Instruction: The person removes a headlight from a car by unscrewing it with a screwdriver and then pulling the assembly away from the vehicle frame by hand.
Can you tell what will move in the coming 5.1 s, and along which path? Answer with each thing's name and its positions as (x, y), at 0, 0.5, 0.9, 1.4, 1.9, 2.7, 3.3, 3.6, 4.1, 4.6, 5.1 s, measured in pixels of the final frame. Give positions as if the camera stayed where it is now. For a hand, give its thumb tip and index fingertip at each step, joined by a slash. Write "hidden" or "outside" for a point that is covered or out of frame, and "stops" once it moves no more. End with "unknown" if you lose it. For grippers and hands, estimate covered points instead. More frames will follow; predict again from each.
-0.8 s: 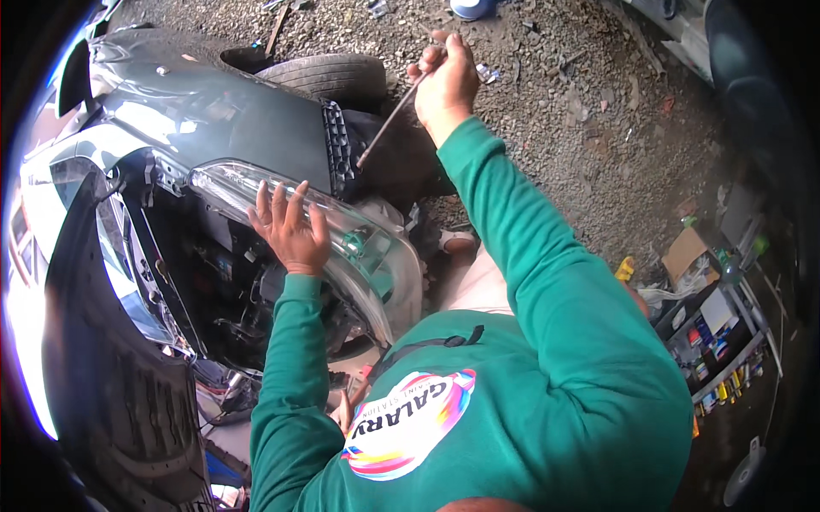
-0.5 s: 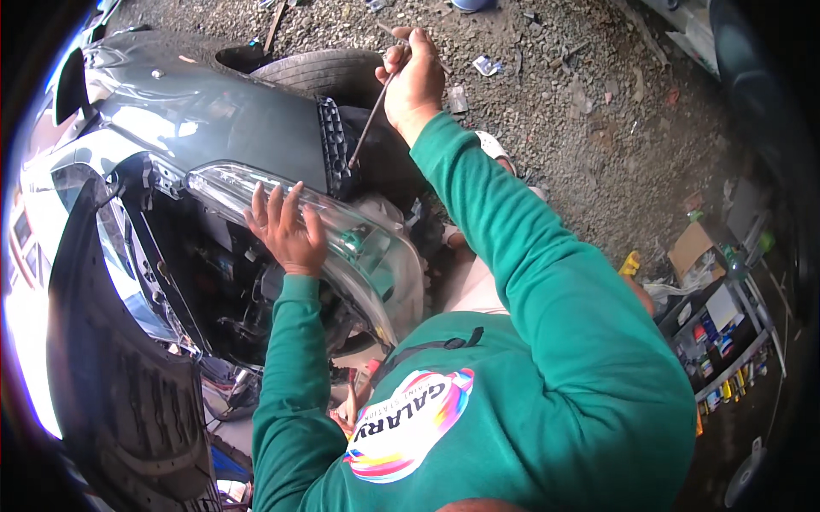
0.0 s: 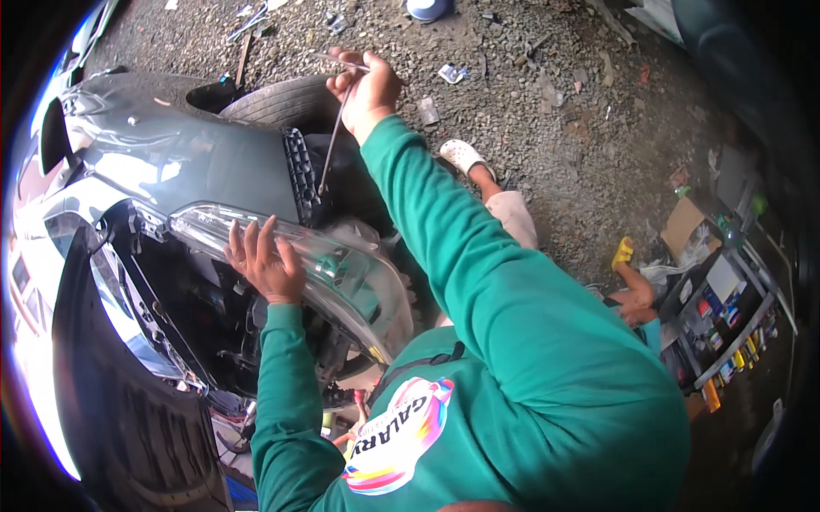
metal T-handle socket wrench: (337, 125) (348, 130) (345, 110) (340, 119) (348, 125) (341, 127) (341, 126) (336, 127) (334, 128) (341, 132) (363, 128)
left hand: (284, 240)/(275, 218) (340, 185)/(310, 146) (347, 126)/(344, 131) (339, 131)/(332, 138) (347, 150)/(336, 147) (339, 158)/(327, 155) (336, 164)/(332, 160) (332, 157)/(322, 152) (336, 174)/(322, 171) (318, 196)/(312, 189) (326, 198)/(316, 186)
right hand: (376, 51)/(351, 54) (357, 90)/(358, 100) (363, 62)/(335, 67) (346, 100)/(342, 90) (337, 105)/(327, 115) (330, 111)/(323, 120) (326, 116)/(321, 129) (315, 118)/(312, 132) (315, 125)/(312, 136) (326, 130)/(321, 136) (347, 128)/(340, 131)

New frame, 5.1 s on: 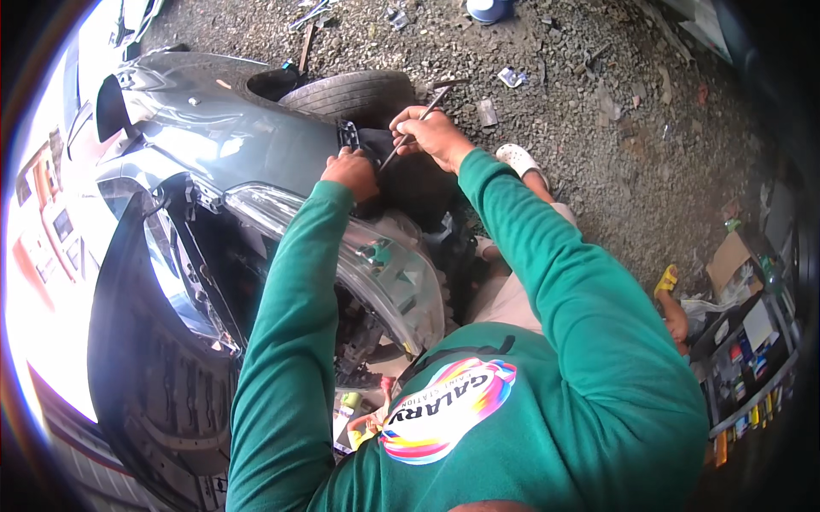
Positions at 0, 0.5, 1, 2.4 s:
metal T-handle socket wrench: (414, 128) (510, 130) hidden hidden
left hand: (375, 190)/(367, 177) (369, 181)/(364, 172) (372, 182)/(370, 168) (417, 306)/(413, 294)
right hand: (398, 126)/(392, 129) (506, 117)/(500, 114) (509, 166)/(511, 169) (313, 351)/(308, 328)

